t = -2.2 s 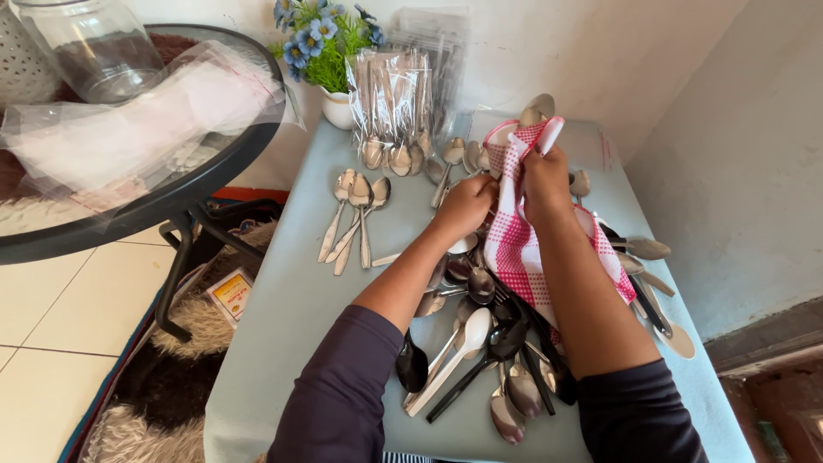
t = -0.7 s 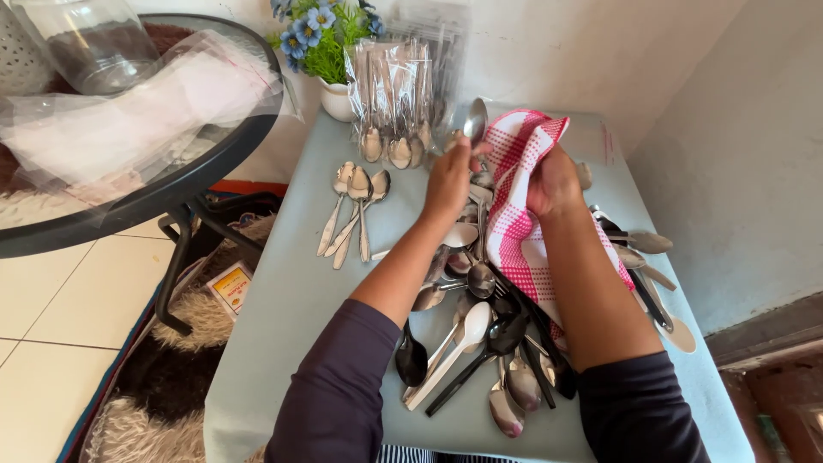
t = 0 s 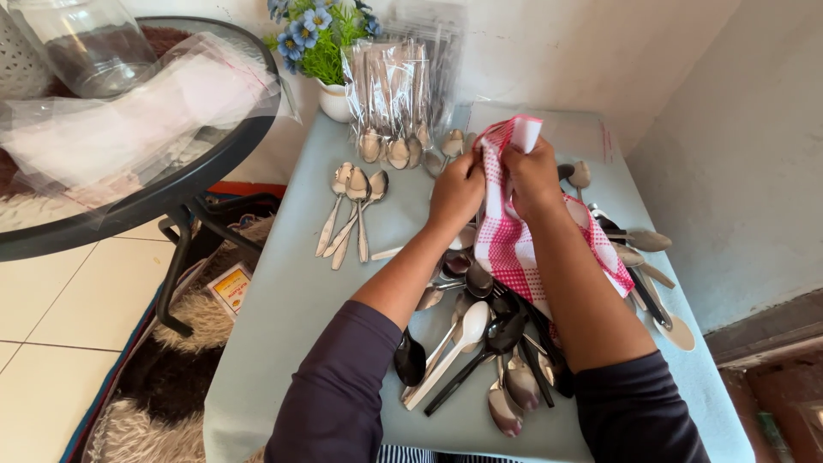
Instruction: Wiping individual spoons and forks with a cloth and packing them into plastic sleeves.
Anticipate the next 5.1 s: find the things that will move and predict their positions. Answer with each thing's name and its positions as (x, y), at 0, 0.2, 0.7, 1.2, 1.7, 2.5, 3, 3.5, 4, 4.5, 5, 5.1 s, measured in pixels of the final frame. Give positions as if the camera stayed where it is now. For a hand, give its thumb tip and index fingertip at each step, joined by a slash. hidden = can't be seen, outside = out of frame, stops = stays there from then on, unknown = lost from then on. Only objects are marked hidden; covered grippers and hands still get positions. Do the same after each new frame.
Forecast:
red and white checkered cloth: (508, 231) (508, 231) (507, 232) (508, 231) (510, 231) (508, 230) (509, 228) (507, 245) (509, 251) (508, 241) (509, 231) (509, 230)
steel spoon: (481, 165) (482, 167) (479, 167) (479, 165) (481, 154) (480, 164) (483, 160) (458, 148) (445, 156) (411, 145) (478, 188) (478, 189)
left hand: (485, 162)/(491, 162) (488, 167)/(494, 166) (483, 166)/(489, 167) (486, 165)/(493, 164) (491, 164)/(499, 161) (486, 163)/(498, 165) (494, 161)/(499, 156) (462, 145)/(463, 147) (445, 142)/(450, 148) (402, 129)/(408, 126) (497, 165)/(501, 167) (490, 172)/(496, 174)
right hand: (504, 153)/(498, 139) (503, 149)/(501, 135) (495, 151)/(493, 133) (500, 152)/(495, 136) (510, 150)/(499, 143) (504, 148)/(497, 139) (511, 145)/(501, 141) (474, 163)/(460, 164) (461, 178)/(444, 172) (494, 167)/(483, 174) (497, 149)/(493, 135) (505, 144)/(502, 134)

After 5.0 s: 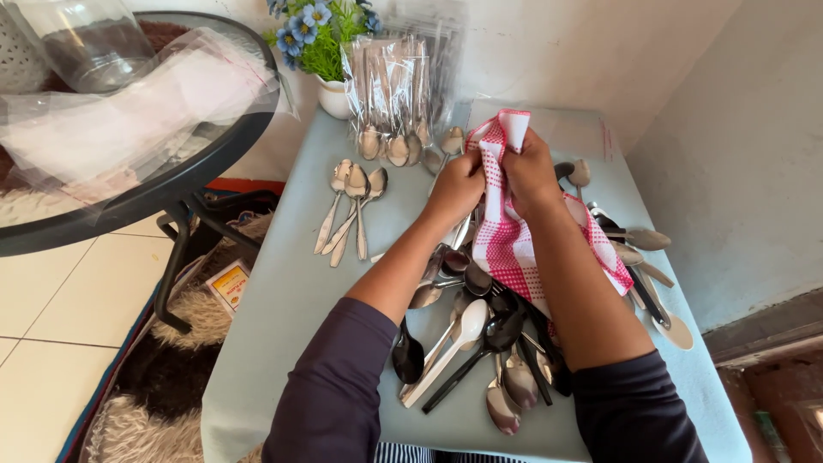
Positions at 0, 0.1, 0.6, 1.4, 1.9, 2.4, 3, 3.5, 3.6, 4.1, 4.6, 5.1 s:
red and white checkered cloth: (507, 229) (507, 228) (515, 222) (565, 232) (574, 233) (524, 244) stops
steel spoon: (476, 186) (476, 187) (412, 180) (349, 216) stops
clear plastic sleeve: hidden hidden hidden hidden (153, 110) (358, 92) (420, 173) (481, 160) (499, 164) (454, 258) (451, 287) (459, 270)
left hand: (495, 163)/(499, 165) (488, 170)/(494, 173) (435, 185)/(435, 188) (337, 109)/(341, 95) (170, 154)/(177, 144) (332, 75)/(337, 100) (360, 155)/(376, 152) (346, 134)/(426, 160) (365, 196)/(423, 183) (402, 136)/(420, 133) (484, 233)/(490, 219) (468, 189)/(463, 195)
right hand: (495, 147)/(491, 133) (503, 142)/(500, 132) (524, 135)/(520, 126) (477, 184)/(471, 180) (493, 180)/(489, 176) (484, 145)/(488, 114) (448, 193)/(442, 169) (537, 164)/(524, 159) (537, 165)/(526, 162) (468, 268)/(450, 262) (502, 185)/(489, 150) (396, 181)/(389, 183)

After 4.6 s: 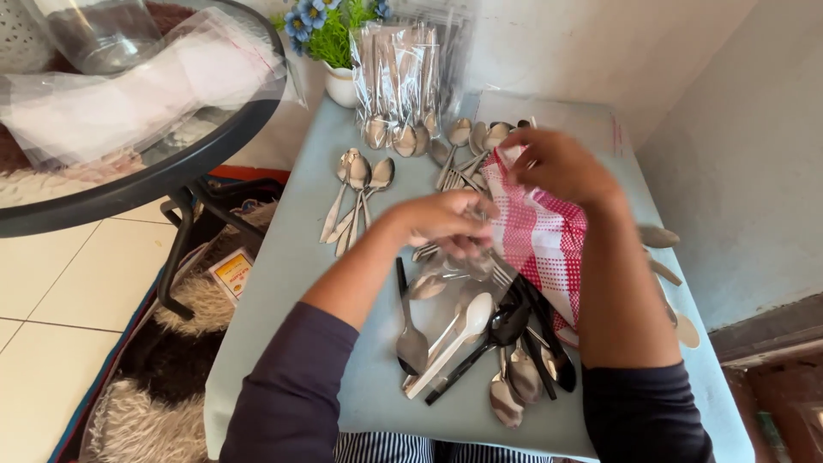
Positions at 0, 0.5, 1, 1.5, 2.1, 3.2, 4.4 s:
steel spoon: (356, 203) (356, 203) (359, 212) (354, 196) (582, 88) (352, 209) (517, 114)
steel spoon: (364, 206) (364, 206) (360, 219) (352, 201) (589, 88) (347, 214) (534, 110)
steel spoon: (360, 202) (360, 202) (360, 206) (350, 199) (587, 78) (344, 211) (351, 215)
clear plastic sleeve: (457, 283) (464, 266) (474, 223) (471, 225) (465, 243) (473, 239) (472, 249)
left hand: (491, 229)/(497, 215) (476, 184)/(470, 190) (475, 191)/(470, 198) (474, 189)/(473, 194) (473, 188)/(473, 196) (484, 195)/(479, 201) (478, 191)/(472, 204)
right hand: (511, 181)/(499, 145) (403, 175)/(396, 177) (365, 202)/(364, 211) (348, 199)/(343, 197) (576, 85)/(591, 80) (348, 211)/(343, 212) (510, 115)/(526, 103)

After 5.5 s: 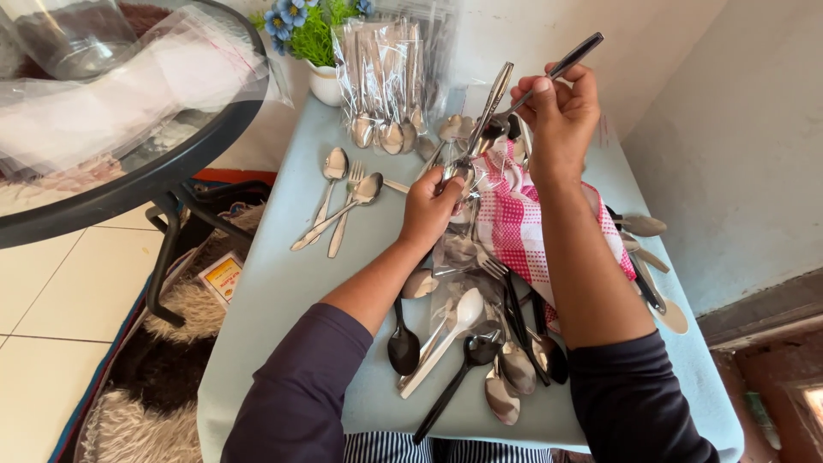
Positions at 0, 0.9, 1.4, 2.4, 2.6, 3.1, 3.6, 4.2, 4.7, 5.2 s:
steel spoon: (485, 122) (474, 126) (451, 175) (446, 182) (447, 189) (423, 209) stops
steel spoon: (547, 81) (477, 160) (473, 162) (480, 185) (482, 192) (463, 203) stops
clear plastic sleeve: (463, 231) (462, 219) (460, 214) (462, 185) (464, 178) (445, 167) stops
left hand: (461, 181)/(454, 195) (447, 175)/(451, 174) (461, 182)/(459, 180) (465, 148)/(467, 147) (473, 133)/(474, 134) (446, 105)/(447, 110) (428, 145)/(431, 95) (415, 144)/(421, 108) (415, 143)/(419, 107) (407, 144)/(416, 105)
right hand: (542, 77)/(549, 75) (479, 130)/(483, 138) (468, 141)/(477, 150) (492, 100)/(491, 99) (508, 86)/(512, 78) (457, 163)/(454, 166) (470, 145)/(481, 144) (480, 139)/(481, 134) (480, 141)/(490, 124) (476, 140)/(488, 122)

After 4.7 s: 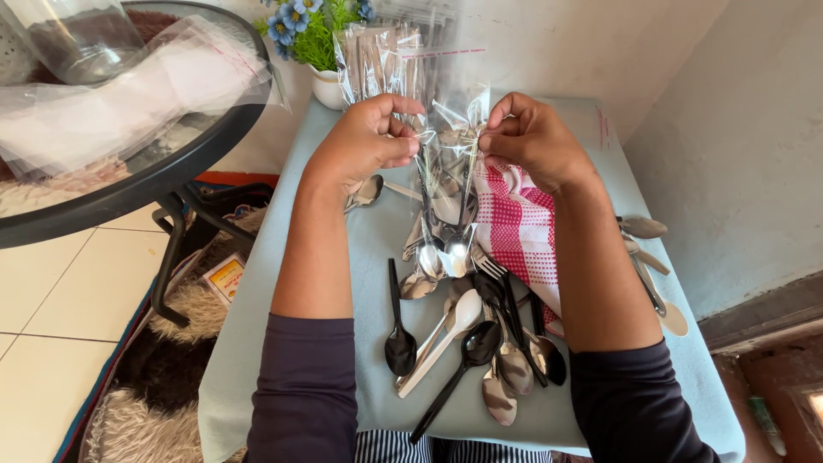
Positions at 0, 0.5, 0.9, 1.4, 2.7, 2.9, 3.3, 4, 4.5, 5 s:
steel spoon: (427, 207) (426, 209) (426, 209) (427, 214) (408, 112) (394, 114) (381, 103) (377, 87) (394, 89) (392, 90)
steel spoon: (467, 207) (463, 209) (464, 209) (465, 214) (436, 109) (417, 110) (400, 103) (403, 87) (427, 102) (429, 103)
clear plastic sleeve: (449, 163) (445, 164) (445, 192) (446, 205) (422, 106) (407, 104) (390, 92) (390, 81) (412, 93) (412, 90)
left hand: (416, 145)/(420, 110) (408, 147)/(417, 108) (406, 137)/(411, 124) (414, 154)/(420, 146) (393, 76)/(405, 62) (378, 70)/(389, 67) (355, 75)/(365, 60) (397, 136)/(400, 135) (390, 140)/(392, 136) (392, 143)/(393, 132)
right hand: (481, 144)/(491, 126) (476, 142)/(489, 125) (476, 145)/(468, 125) (470, 168)/(469, 149) (446, 76)/(452, 72) (431, 79)/(429, 66) (413, 78)/(405, 77) (443, 90)/(451, 55) (487, 123)/(488, 105) (435, 120)/(458, 101)

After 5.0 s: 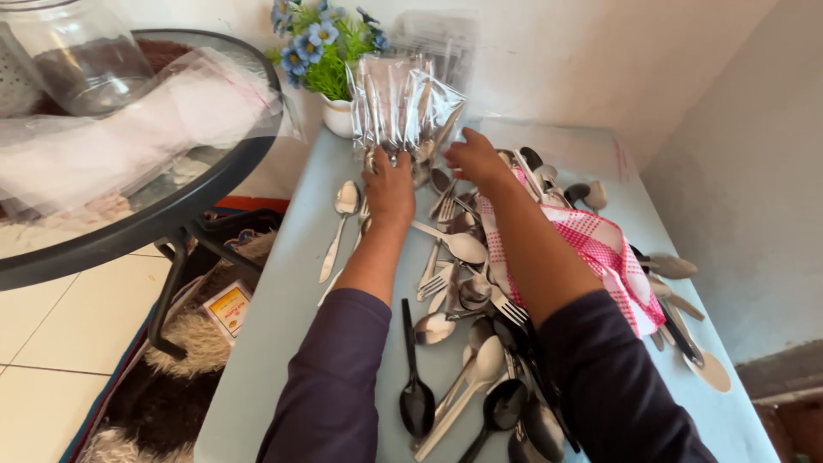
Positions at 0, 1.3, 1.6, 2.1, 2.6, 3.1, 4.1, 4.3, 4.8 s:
red and white checkered cloth: (585, 250) (585, 250) (570, 276) (539, 267) (540, 259) (542, 261) stops
steel spoon: (438, 135) (426, 122) (416, 127) (416, 134) stops
steel spoon: (329, 292) (329, 292) (329, 292) (329, 292) (399, 240) (410, 257) stops
clear plastic sleeve: (422, 122) (412, 116) (405, 122) stops
clear plastic sleeve: hidden hidden hidden hidden hidden (141, 142) (161, 132) stops
left hand: (399, 175)/(400, 164) (416, 168)/(415, 169) (409, 197)/(412, 186) (481, 229)/(478, 221) (362, 228)/(366, 220) (348, 191)/(345, 194) (164, 178)/(176, 174) (155, 148)/(167, 146) (146, 149)/(164, 148)
right hand: (445, 152)/(468, 132) (474, 142)/(481, 123) (484, 224)/(483, 207) (515, 189)/(515, 185) (524, 180)/(523, 184) (523, 180)/(524, 183) (513, 183)/(518, 184) stops

